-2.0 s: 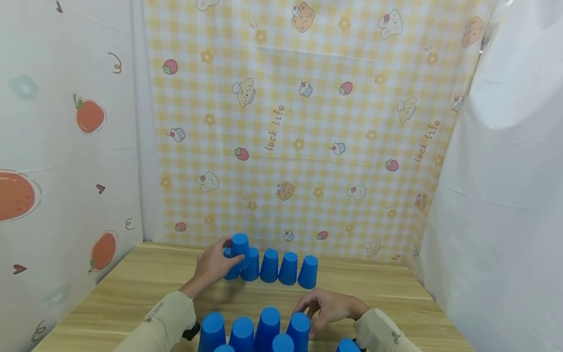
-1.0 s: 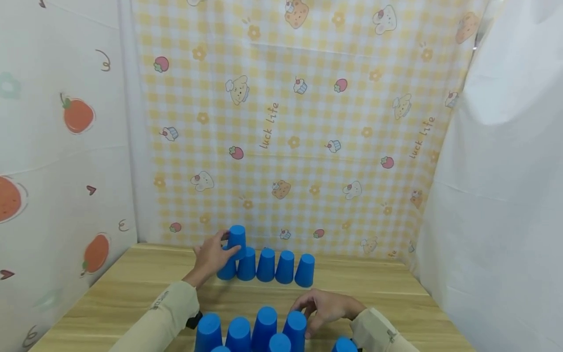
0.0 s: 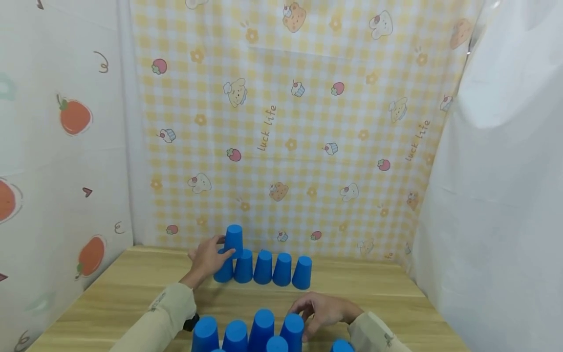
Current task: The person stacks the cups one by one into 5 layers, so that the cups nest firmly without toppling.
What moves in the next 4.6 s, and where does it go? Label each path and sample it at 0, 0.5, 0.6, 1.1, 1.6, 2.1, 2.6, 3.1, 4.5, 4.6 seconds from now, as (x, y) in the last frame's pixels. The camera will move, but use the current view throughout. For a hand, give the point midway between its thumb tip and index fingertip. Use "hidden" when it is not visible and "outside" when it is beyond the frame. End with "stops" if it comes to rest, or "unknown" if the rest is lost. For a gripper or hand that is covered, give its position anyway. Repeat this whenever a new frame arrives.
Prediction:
blue plastic cup: (293, 331) (293, 331) (292, 331) (292, 321) (294, 297) (298, 284) (299, 276) (298, 273) (301, 268) (301, 267)
blue plastic cup: (205, 334) (205, 334) (205, 334) (205, 334) (205, 334) (205, 334) (205, 334) (208, 331) (237, 280) (239, 277)
left hand: (225, 243) (217, 260) (218, 267) (223, 288) (224, 298) (215, 311) (205, 329) (206, 326) (234, 271) (236, 269)
right hand: (290, 331) (291, 330) (291, 329) (293, 315) (295, 292) (300, 276) (300, 270) (299, 268) (301, 261) (299, 260)

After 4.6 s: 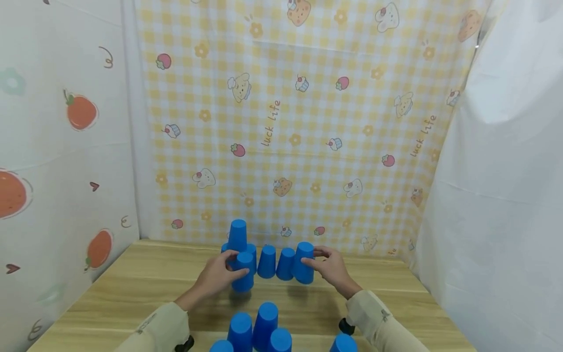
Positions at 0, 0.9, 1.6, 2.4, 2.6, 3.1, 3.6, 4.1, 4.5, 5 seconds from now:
blue plastic cup: (304, 262) (297, 252) (286, 244) (285, 241) (285, 241) (282, 240) stops
blue plastic cup: (243, 272) (256, 252) (261, 242) (264, 239) (264, 239) (264, 237) (265, 237) (262, 237) (260, 237) (258, 237)
left hand: (240, 264) (252, 243) (257, 237) (259, 233) (259, 233) (258, 231) (258, 230) (256, 229) (253, 237) (262, 261)
right hand: (303, 256) (295, 246) (286, 240) (284, 237) (284, 236) (282, 235) stops

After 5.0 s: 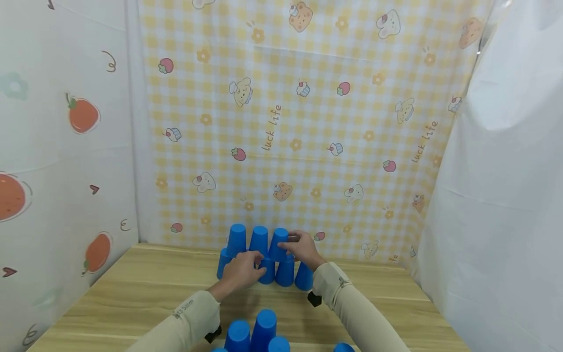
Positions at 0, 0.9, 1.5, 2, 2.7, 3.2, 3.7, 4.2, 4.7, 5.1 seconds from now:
blue plastic cup: (238, 336) (238, 336) (238, 336) (238, 336) (238, 336) (238, 336) (242, 337) (246, 331) (248, 322) (249, 314)
blue plastic cup: (264, 330) (264, 330) (264, 330) (264, 330) (264, 330) (264, 330) (264, 330) (271, 326) (273, 320) (278, 313)
left hand: (261, 266) (259, 267) (260, 288) (265, 310) (249, 318) (240, 334) (241, 334) (245, 327) (250, 315) (251, 309)
right hand: (278, 240) (280, 241) (287, 244) (288, 256) (289, 282) (279, 294) (274, 310) (272, 316) (273, 314) (278, 304)

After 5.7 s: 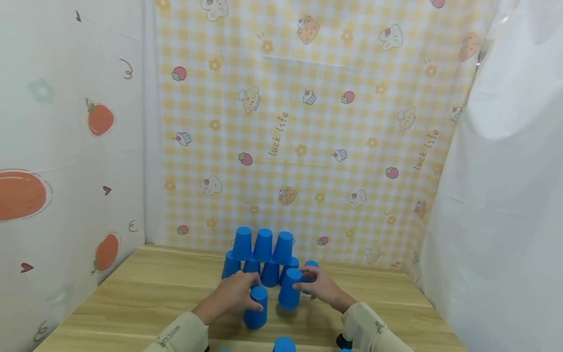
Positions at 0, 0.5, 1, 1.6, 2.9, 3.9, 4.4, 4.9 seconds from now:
blue plastic cup: (256, 307) (257, 306) (257, 306) (257, 305) (257, 304) (256, 276) (255, 262) (257, 243)
blue plastic cup: (290, 289) (299, 266) (304, 250) stops
left hand: (258, 302) (258, 301) (258, 302) (258, 302) (255, 303) (253, 271) (250, 256) (251, 238)
right hand: (291, 280) (301, 256) (305, 243) (303, 244) (309, 251) (314, 267) (302, 287) (295, 303)

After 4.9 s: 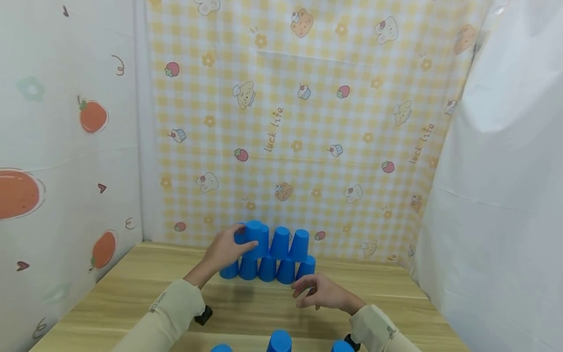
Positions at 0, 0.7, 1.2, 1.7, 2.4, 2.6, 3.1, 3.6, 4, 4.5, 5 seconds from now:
blue plastic cup: (252, 240) (252, 219) (252, 214) (253, 214) (252, 212) stops
blue plastic cup: (280, 342) (280, 342) (280, 342) (280, 342) (280, 342) (280, 342) (279, 341) (279, 341) (281, 331) (283, 309) (286, 297)
left hand: (247, 235) (244, 215) (245, 211) (246, 210) (244, 210) (243, 213) (240, 235) (256, 274) (262, 301) (264, 348) outside
right hand: (291, 298) (285, 318) (285, 331) (282, 337) (282, 342) (281, 343) (280, 341) (279, 343) (280, 328) (285, 301) (289, 291)

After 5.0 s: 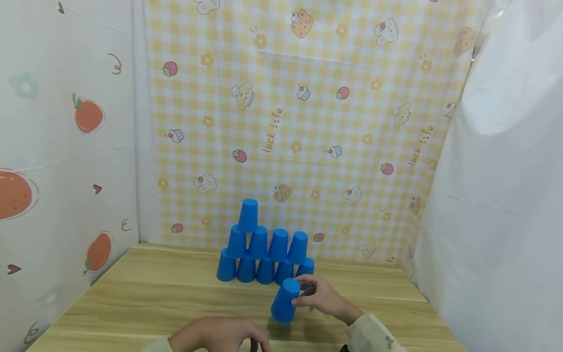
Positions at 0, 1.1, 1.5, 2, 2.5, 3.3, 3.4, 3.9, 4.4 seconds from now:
blue plastic cup: (285, 300) (291, 277) (291, 273) (292, 266) (295, 256) (297, 228) (297, 226) (295, 224) (292, 221)
blue plastic cup: hidden (263, 305) (266, 277) (268, 257) (268, 236) (272, 219) stops
left hand: outside (265, 299) (264, 268) (265, 248) (265, 226) (270, 211) stops
right hand: (288, 294) (294, 272) (294, 266) (295, 259) (295, 246) (298, 218) (297, 218) (296, 215) (292, 214)

